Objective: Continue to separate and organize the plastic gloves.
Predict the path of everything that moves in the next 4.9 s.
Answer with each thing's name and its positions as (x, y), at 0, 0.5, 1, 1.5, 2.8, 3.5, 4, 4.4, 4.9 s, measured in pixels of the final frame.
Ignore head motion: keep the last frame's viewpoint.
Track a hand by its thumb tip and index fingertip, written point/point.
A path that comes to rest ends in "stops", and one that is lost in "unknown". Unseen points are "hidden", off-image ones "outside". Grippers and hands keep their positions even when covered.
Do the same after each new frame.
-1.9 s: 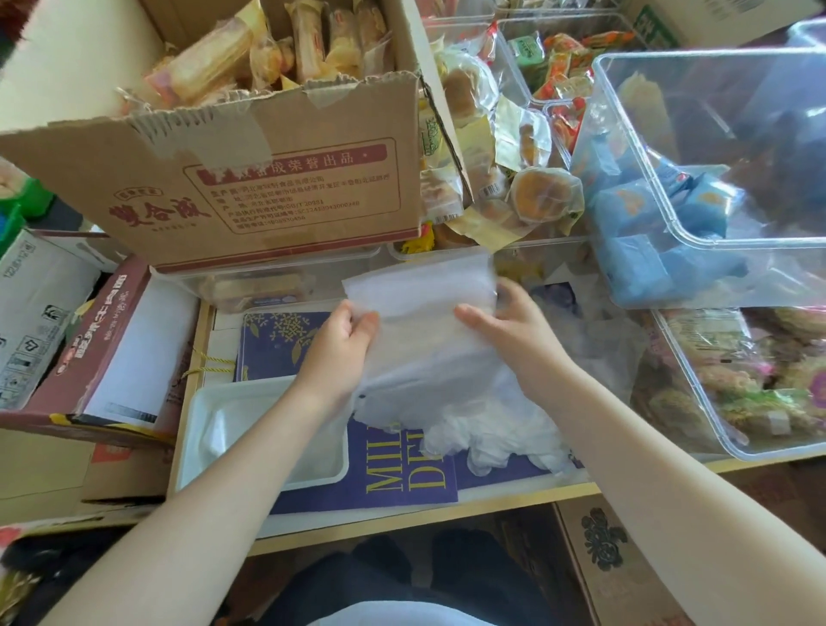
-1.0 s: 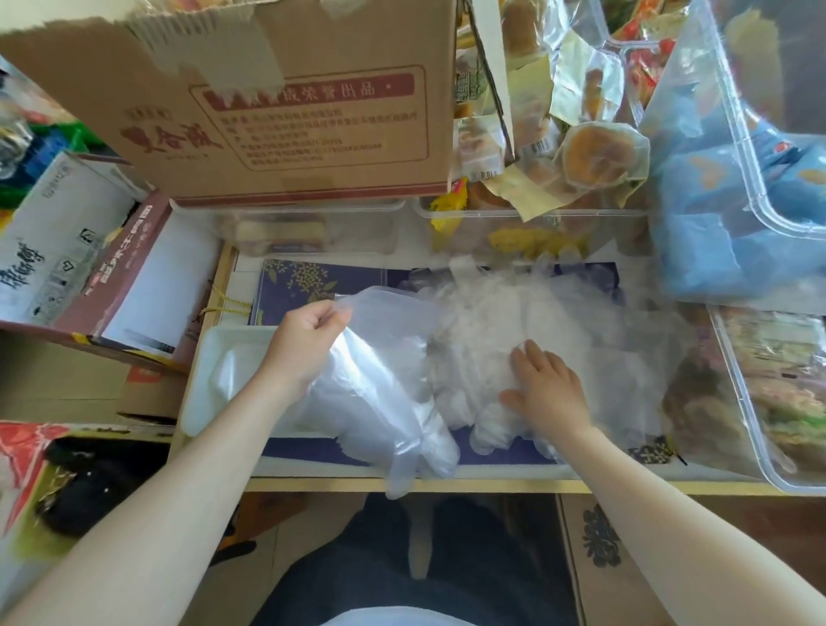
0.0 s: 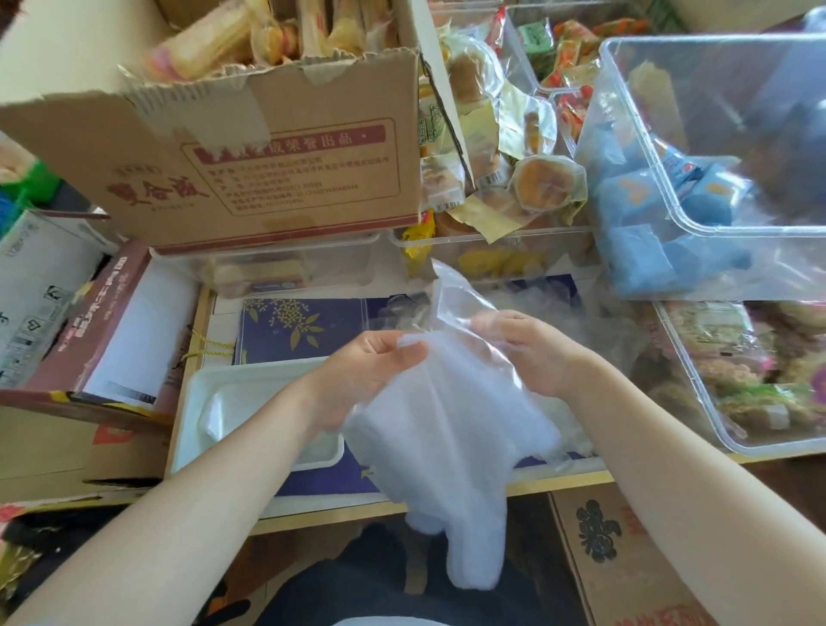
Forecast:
stack of clear plastic gloves: (445, 432) (371, 394) (318, 393) (320, 356) (394, 341) (399, 319) (396, 335) (407, 371) (380, 388)
clear plastic glove: (475, 329) (416, 302) (448, 295) (443, 362) hidden hidden hidden hidden hidden
left hand: (441, 350)/(448, 358) (391, 341)/(406, 329) (306, 308)/(318, 322) (295, 266)/(313, 284) (363, 285)/(381, 293) (371, 323)/(365, 323) (375, 304)/(380, 306) (360, 293)/(366, 305) (351, 309)/(346, 316)
right hand: (460, 322)/(464, 342) (470, 297)/(442, 309) (502, 272)/(489, 281) (460, 318)/(442, 322) (420, 281)/(434, 287) (440, 275)/(441, 271) (437, 286)/(453, 261) (446, 397)/(448, 390) (500, 403)/(522, 356)

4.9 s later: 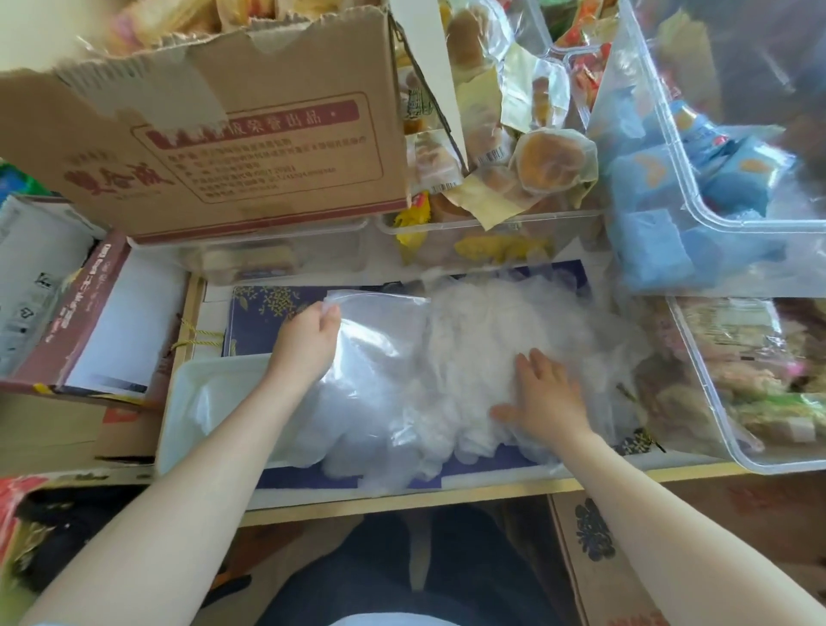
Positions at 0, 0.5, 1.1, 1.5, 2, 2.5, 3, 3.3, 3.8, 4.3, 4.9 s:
stack of clear plastic gloves: (365, 385) (377, 414) (356, 419) (334, 406) (348, 384) (360, 346) (377, 337) (362, 321) (382, 316) (380, 293) (405, 331)
clear plastic glove: hidden (523, 380) (485, 382) (436, 354) (485, 370) hidden hidden hidden hidden hidden hidden
left hand: (333, 303)/(331, 309) (369, 340)/(361, 356) (355, 349)/(342, 367) (369, 349)/(378, 353) (341, 307)/(352, 315) (324, 270)/(330, 288) (338, 261)/(352, 279) (328, 255)/(342, 269) (316, 323)/(333, 306) (307, 278)/(352, 285) (343, 264)/(357, 259)
right hand: (495, 400)/(521, 349) (517, 342)/(513, 341) (477, 339)/(471, 361) (419, 286)/(432, 313) (498, 294)/(503, 310) (412, 296)/(427, 274) (422, 307)/(406, 310) (407, 332)/(400, 324) (417, 327)/(408, 323) (420, 314)/(414, 311) (409, 379)/(418, 348)

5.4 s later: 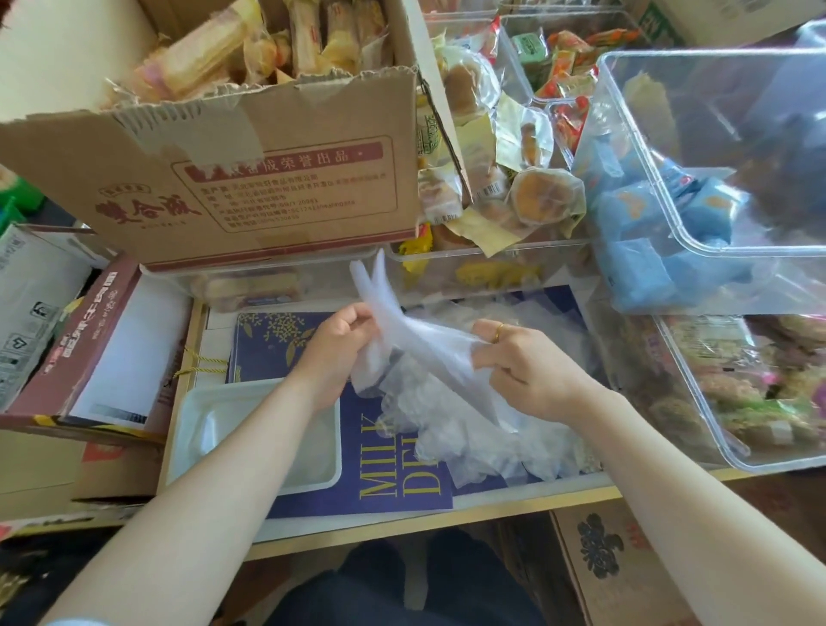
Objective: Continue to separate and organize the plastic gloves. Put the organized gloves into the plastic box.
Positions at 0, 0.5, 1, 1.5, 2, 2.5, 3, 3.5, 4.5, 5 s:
stack of clear plastic gloves: (426, 346) (437, 352) (411, 346) (380, 362) (293, 399) (234, 365) (255, 397) (221, 430) (231, 444) (258, 437)
left hand: (379, 319)/(391, 318) (396, 322)/(416, 308) (394, 308)/(395, 300) (359, 328)/(330, 271) (307, 371)/(315, 318) (243, 353)/(228, 327) (315, 355)/(301, 303) (222, 368)/(216, 380) (265, 456)/(258, 391) (248, 470)/(260, 395)
right hand: (497, 372)/(488, 388) (476, 337)/(471, 347) (458, 373)/(467, 332) (390, 341)/(417, 351) (319, 378)/(345, 382) (289, 349)/(286, 339) (288, 368)/(273, 365) (296, 396)/(313, 399) (270, 438)/(257, 410) (317, 443)/(313, 415)

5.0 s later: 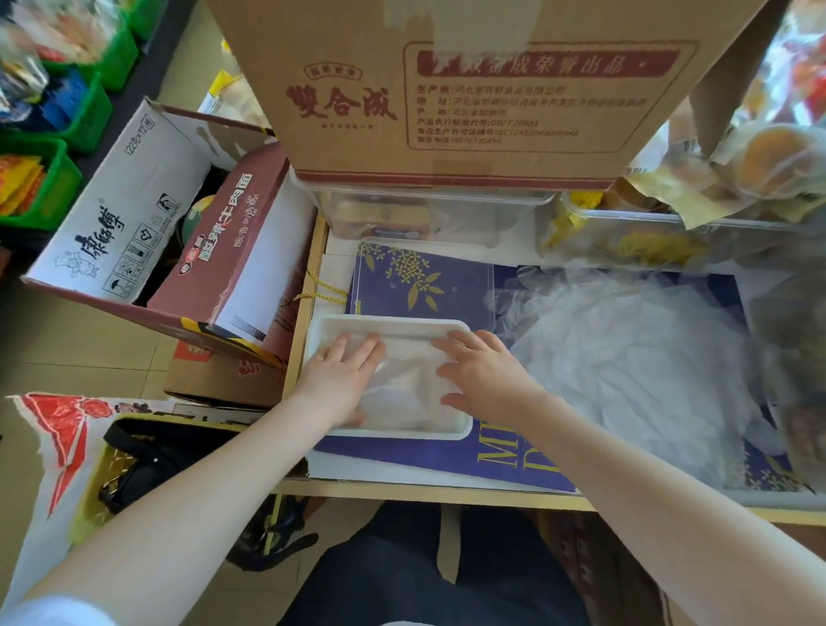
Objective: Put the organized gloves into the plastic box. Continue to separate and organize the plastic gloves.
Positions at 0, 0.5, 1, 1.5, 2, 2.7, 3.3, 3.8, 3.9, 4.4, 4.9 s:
bunch of clear plastic gloves: hidden hidden (711, 308) (621, 359) (588, 394) (528, 400) (617, 372) (659, 339) (631, 340) (540, 349) (519, 302)
left hand: (366, 409)/(383, 335) (513, 354)/(513, 339) (706, 338)/(621, 303) (598, 322)/(613, 322) (623, 372)/(635, 373) (522, 342)/(540, 351) (598, 365)/(619, 372) (616, 336)/(605, 340) (576, 323)/(568, 334) (560, 309)/(566, 319) (480, 226)/(491, 254)
right hand: (443, 399)/(437, 368) (610, 396)/(626, 359) (743, 336)/(691, 338) (635, 403)/(626, 405) (615, 379)/(611, 356) (617, 389)/(639, 341) (709, 314)/(700, 317) (703, 295)/(708, 289) (740, 269)/(713, 271) (563, 269)/(531, 230) (614, 248)/(624, 259)

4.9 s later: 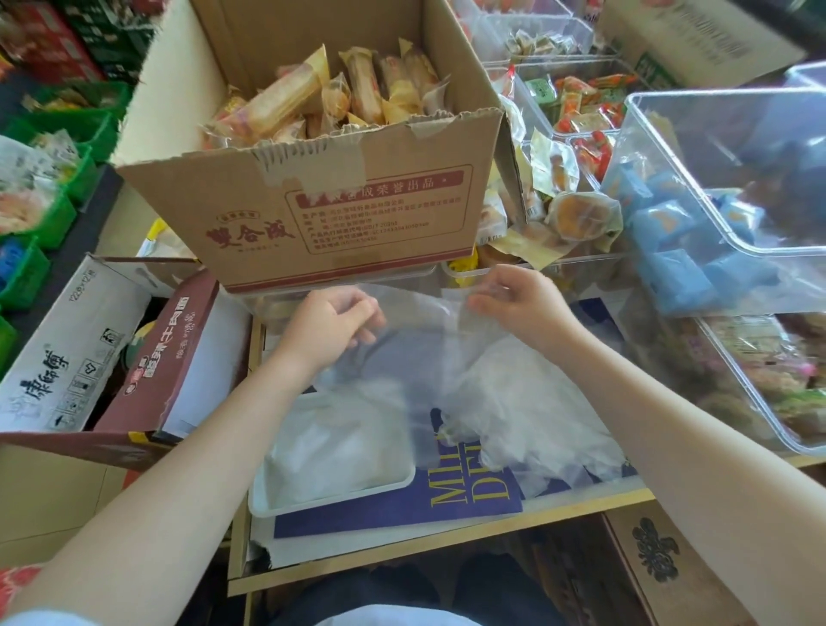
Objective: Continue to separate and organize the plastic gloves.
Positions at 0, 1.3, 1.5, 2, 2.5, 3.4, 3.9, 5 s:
bunch of clear plastic gloves: (413, 348) (441, 334) (441, 335) (432, 338) (452, 340) (520, 398) (474, 407) (471, 421)
left hand: (369, 299)/(380, 318) (354, 261)/(426, 289) (430, 319)/(409, 307) (398, 285)/(402, 292) (409, 277)/(409, 283) (497, 339)/(523, 342) (430, 361)/(441, 373) (463, 365)/(460, 375)
right hand: (468, 294)/(480, 300) (475, 279)/(474, 296) (476, 279)/(475, 302) (479, 339)/(486, 340) (499, 296)/(502, 307) (568, 327)/(587, 302) (492, 371)/(494, 373) (539, 360)/(534, 371)

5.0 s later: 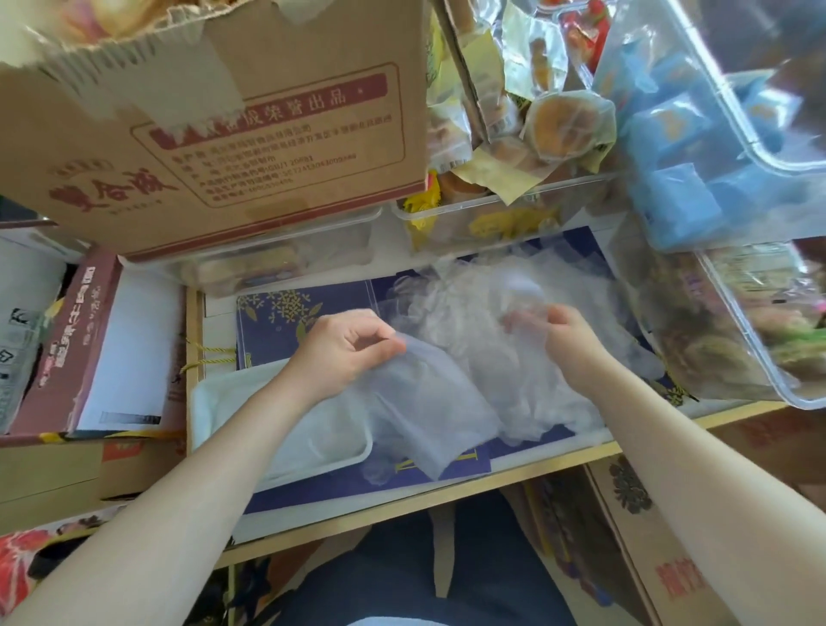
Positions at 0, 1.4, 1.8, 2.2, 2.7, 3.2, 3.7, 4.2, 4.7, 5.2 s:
bunch of clear plastic gloves: (419, 403) (382, 287) (446, 201) (500, 282) (500, 303) (508, 308) (516, 289) (495, 313) (463, 332) (414, 393)
clear plastic glove: (523, 329) (574, 215) (495, 293) hidden hidden hidden hidden hidden hidden hidden
left hand: (408, 338)/(408, 349) (318, 229)/(336, 251) (391, 202)/(409, 210) (452, 207)/(477, 217) (451, 233)/(480, 248) (491, 252)/(490, 259) (506, 265)/(474, 250) (451, 309)/(441, 296) (404, 266)/(409, 280) (389, 305)/(391, 312)
right hand: (511, 312)/(505, 326) (614, 166)/(583, 185) (519, 248)/(527, 269) (531, 187)/(529, 202) (538, 220)/(552, 216) (533, 229)/(555, 173) (570, 249)/(553, 241) (524, 266)/(512, 262) (500, 361)/(504, 356) (549, 350)/(566, 309)

